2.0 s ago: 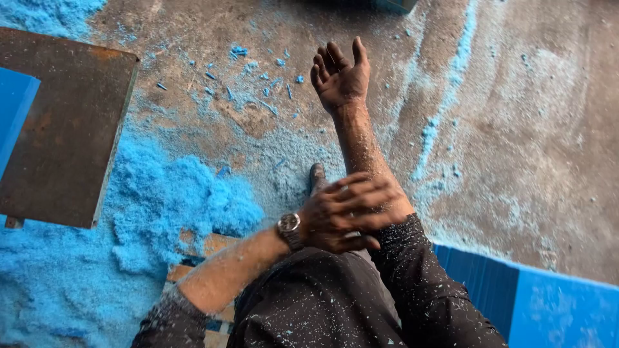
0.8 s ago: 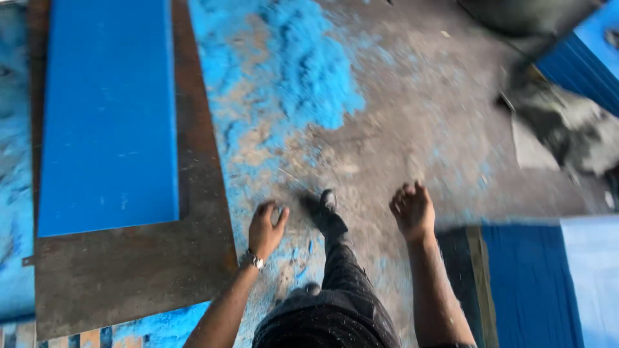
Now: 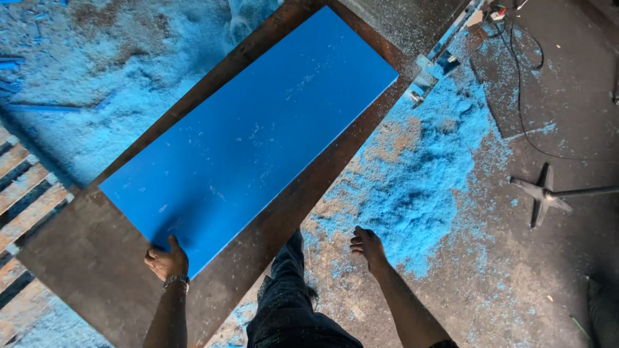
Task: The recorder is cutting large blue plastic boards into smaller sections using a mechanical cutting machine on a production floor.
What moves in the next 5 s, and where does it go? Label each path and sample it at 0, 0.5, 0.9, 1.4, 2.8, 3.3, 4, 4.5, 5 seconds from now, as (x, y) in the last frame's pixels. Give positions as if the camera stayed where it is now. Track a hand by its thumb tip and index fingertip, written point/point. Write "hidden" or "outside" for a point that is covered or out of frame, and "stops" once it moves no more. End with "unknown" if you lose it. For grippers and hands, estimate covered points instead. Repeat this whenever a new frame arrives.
blue plastic board: (250, 140) (254, 126) (267, 108) (302, 76) (302, 9) outside (303, 21) (305, 34) (301, 45)
left hand: (170, 237)/(151, 249) (155, 208)/(139, 230) (182, 189)/(172, 193) (212, 158)/(211, 164) (313, 93)/(290, 99) unknown
right hand: (358, 229)/(354, 235) (336, 128)/(342, 140) (354, 93)/(364, 106) (374, 56)/(386, 66) outside outside outside (391, 1)/(393, 19) (386, 3)/(387, 19)

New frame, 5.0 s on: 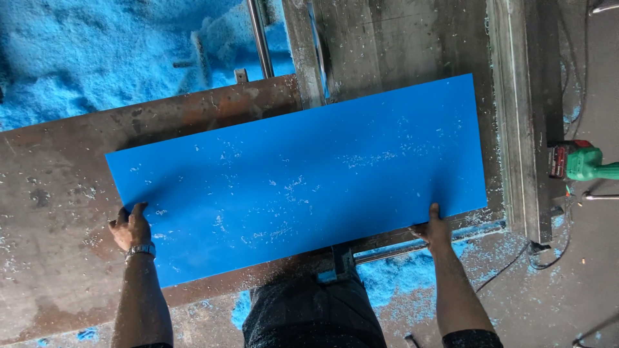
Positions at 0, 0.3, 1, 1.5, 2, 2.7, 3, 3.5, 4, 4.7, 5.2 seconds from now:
blue plastic board: (305, 179) (287, 185) (288, 175) (292, 174) (311, 177) (307, 180) (312, 175) (316, 175) (315, 174) (307, 179) (303, 172)
rusty metal sliding saw table: (77, 208) (77, 208) (77, 208) (77, 208) (77, 208) (137, 266) (121, 286) (110, 296) (118, 299) (147, 279) (184, 287)
left hand: (140, 203)/(134, 207) (144, 211)/(149, 207) (146, 199)/(145, 205) (155, 206)/(133, 203) (249, 263)/(225, 227) (248, 258)/(226, 224) (250, 258)/(227, 222) (250, 258)/(228, 223) (251, 258)/(228, 223) (251, 256)/(228, 221) (254, 256)/(224, 220)
right hand: (435, 206)/(425, 212) (435, 206)/(427, 212) (436, 205)/(434, 211) (436, 203)/(431, 216) (382, 229)/(395, 196) (386, 225)/(399, 194) (386, 225)/(399, 195) (387, 226)/(400, 195) (388, 225)/(400, 194) (388, 222)/(401, 193) (382, 217)/(398, 188)

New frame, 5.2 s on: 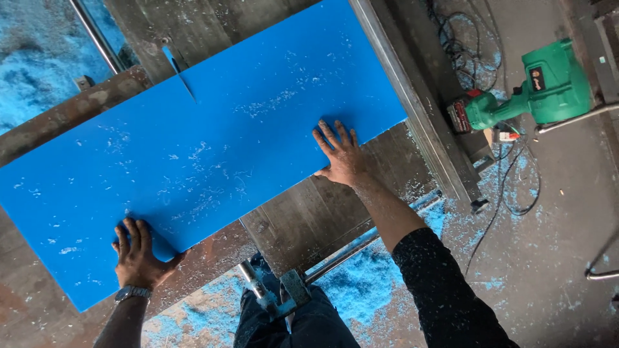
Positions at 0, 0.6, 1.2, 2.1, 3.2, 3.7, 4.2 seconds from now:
blue plastic board: (208, 145) (222, 145) (223, 143) (222, 148) (136, 195) (112, 206) (98, 195)
cut blue plastic board section: hidden hidden hidden hidden (305, 45) (267, 19) (267, 19)
rusty metal sliding saw table: (34, 276) outside outside (6, 288) (18, 285) (0, 293) (24, 229)
left hand: (186, 252)/(138, 222) (189, 254)/(145, 220) (188, 258)/(144, 218) (189, 254)/(143, 218) (183, 252)/(138, 220) (174, 253)/(124, 227) (161, 251)/(117, 223)
right hand: (313, 171)/(313, 133) (319, 173)/(316, 134) (317, 172)/(317, 133) (318, 174)/(316, 133) (332, 110)/(339, 102) unknown

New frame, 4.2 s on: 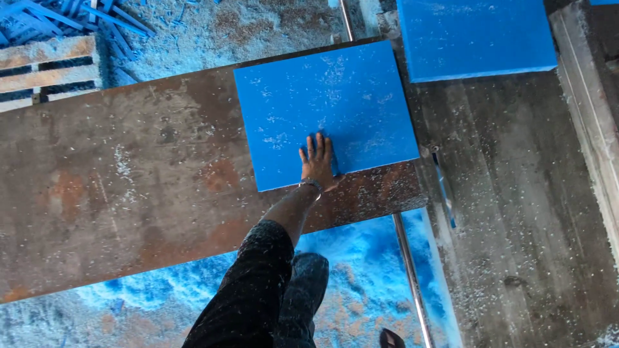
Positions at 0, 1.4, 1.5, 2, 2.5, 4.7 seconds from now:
blue plastic board: (326, 114) (280, 34) (266, 39) (243, 98) (329, 166) (600, 321)
left hand: (343, 176)/(326, 140) outside outside/(170, 8) (161, 90)/(167, 106) (246, 137)/(240, 141) (223, 235)/(228, 237)
right hand: (360, 326)/(362, 324) (241, 87)/(247, 106) (248, 102)/(254, 120) (265, 137)/(276, 150) (331, 266)/(336, 274) (532, 339)/(507, 343)

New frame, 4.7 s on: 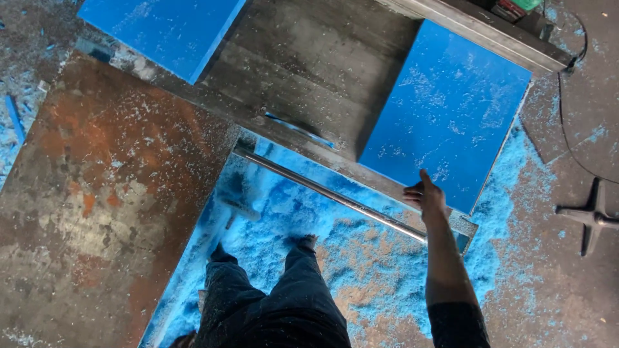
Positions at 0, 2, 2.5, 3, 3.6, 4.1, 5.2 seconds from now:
cut blue plastic board section: (164, 29) (44, 188) outside outside outside outside hidden
left hand: (184, 334)/(193, 328) (12, 257)/(14, 263) (37, 337)/outside outside outside outside (380, 323)/(373, 330)
right hand: (425, 172)/(416, 191) (208, 221)/(207, 215) unknown

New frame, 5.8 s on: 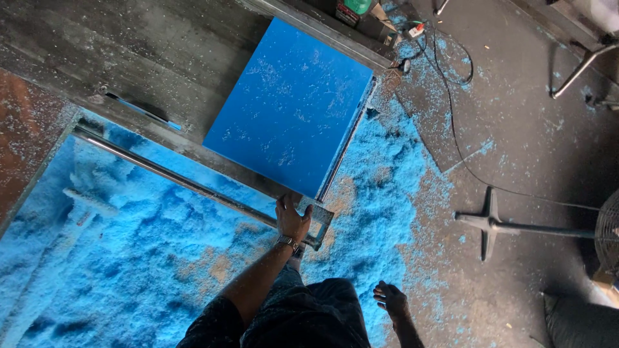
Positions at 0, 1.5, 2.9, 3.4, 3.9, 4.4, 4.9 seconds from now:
blue plastic board: (290, 108) (281, 103) (275, 87) (262, 106) (264, 101) (264, 96) (260, 103)
left hand: (311, 205)/(290, 195) (328, 150)/(301, 124) (319, 135)/(287, 114) (320, 131)/(287, 109) (320, 128)/(285, 107) stops
right hand: (383, 282)/(377, 288) (352, 92)/(334, 67) (337, 95)/(317, 68) (329, 106)/(305, 81) (329, 103)/(305, 80) stops

